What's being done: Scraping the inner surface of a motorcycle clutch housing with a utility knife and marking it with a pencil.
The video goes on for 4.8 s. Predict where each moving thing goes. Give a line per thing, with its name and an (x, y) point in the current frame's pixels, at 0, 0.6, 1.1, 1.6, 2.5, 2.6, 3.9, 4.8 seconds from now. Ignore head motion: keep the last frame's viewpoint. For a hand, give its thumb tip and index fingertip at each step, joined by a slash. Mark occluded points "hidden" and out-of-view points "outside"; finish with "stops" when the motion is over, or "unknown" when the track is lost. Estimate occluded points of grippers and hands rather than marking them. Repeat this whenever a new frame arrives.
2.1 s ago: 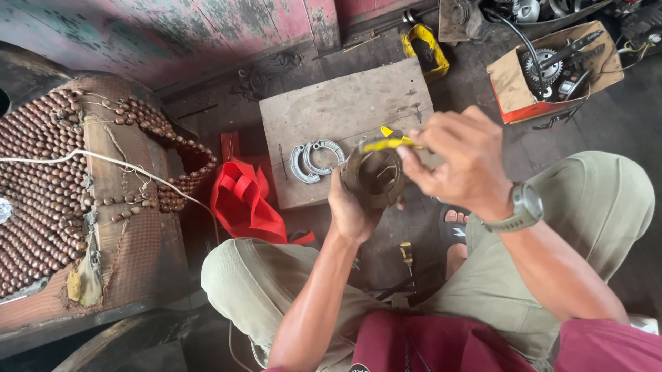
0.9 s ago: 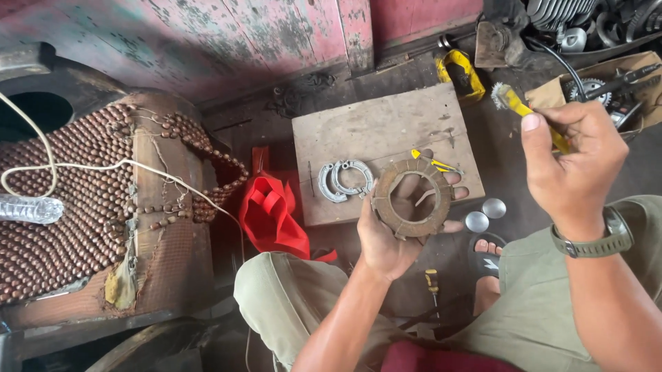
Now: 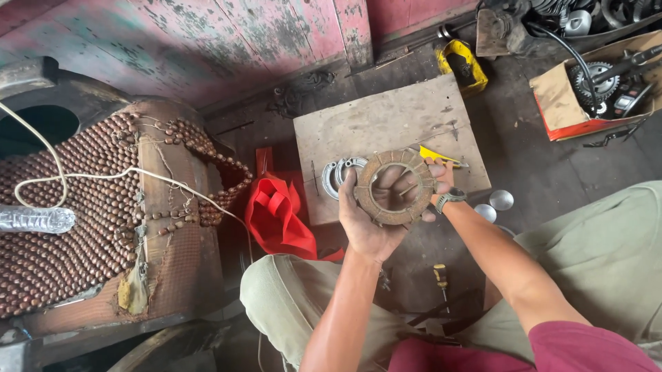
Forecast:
brown ring-shaped clutch plates: (394, 187) (399, 193) (402, 195) (399, 225) (418, 259) (420, 259) (429, 252) (430, 253)
small yellow-handled brush: (424, 167) (401, 183) stops
yellow utility knife: (442, 158) (439, 145) outside hidden outside outside (349, 307) (354, 306)
left hand: (341, 169)/(397, 171) (345, 170)/(409, 169) (356, 179)/(419, 160) (344, 209)/(409, 194) (365, 243)/(426, 237) (364, 243)/(429, 229) (393, 233)/(436, 237) (393, 236)/(436, 237)
right hand: (435, 162)/(433, 158) (435, 151)/(444, 141) (508, 106)/(504, 91) (411, 242)/(431, 223) (405, 289)/(416, 283) (404, 290)/(417, 285) (415, 260)/(428, 256) (414, 260)/(425, 258)

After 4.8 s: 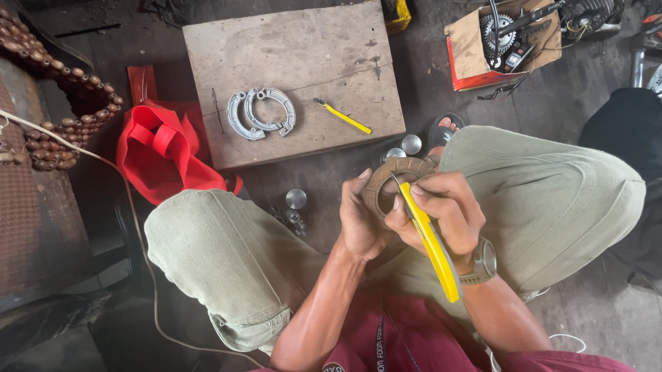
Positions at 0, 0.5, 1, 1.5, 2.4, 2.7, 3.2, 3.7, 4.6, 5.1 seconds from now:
brown ring-shaped clutch plates: (398, 191) (400, 193) (402, 194) (399, 196) (400, 205) (398, 191) (396, 194) (396, 196) (398, 201) (399, 205)
yellow utility knife: (429, 239) (433, 242) (431, 236) (428, 237) (431, 250) (429, 238) (427, 232) (430, 245) (433, 249) (440, 257)
left hand: (359, 173)/(405, 175) (362, 171)/(406, 179) (363, 172)/(409, 178) (364, 171)/(408, 176) (366, 184)/(416, 177) (362, 165)/(406, 161) (362, 169)/(404, 172) (357, 172)/(402, 178) (359, 174)/(403, 185) (362, 175)/(409, 187)
right hand: (395, 196)/(411, 193) (401, 199)/(413, 195) (399, 195)/(413, 191) (398, 191)/(411, 191) (399, 205)/(419, 208) (394, 192)/(412, 189) (394, 188)/(409, 187) (395, 198)/(410, 199) (398, 203)/(414, 202) (403, 210)/(417, 208)

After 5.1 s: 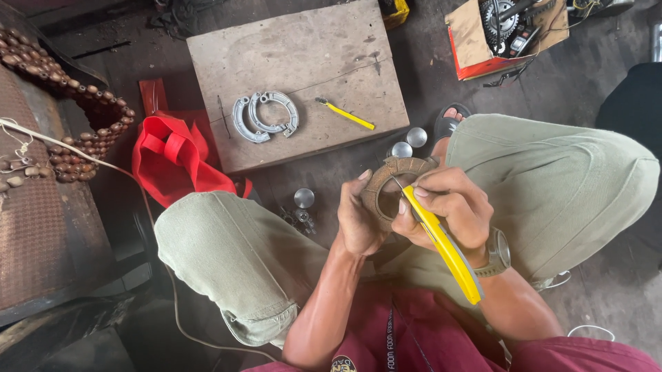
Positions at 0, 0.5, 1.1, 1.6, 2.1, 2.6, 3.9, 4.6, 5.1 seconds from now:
yellow utility knife: (442, 242) (442, 242) (431, 238) (428, 239) (426, 232) (432, 236) (436, 235) (448, 243) (452, 239)
right hand: (403, 198)/(416, 195) (404, 198)/(416, 194) (399, 193)/(412, 192) (397, 190)/(409, 193) (396, 185)/(412, 186) (400, 188)/(414, 192) (401, 186)/(417, 191) (407, 195)/(422, 197) (404, 194)/(421, 192)

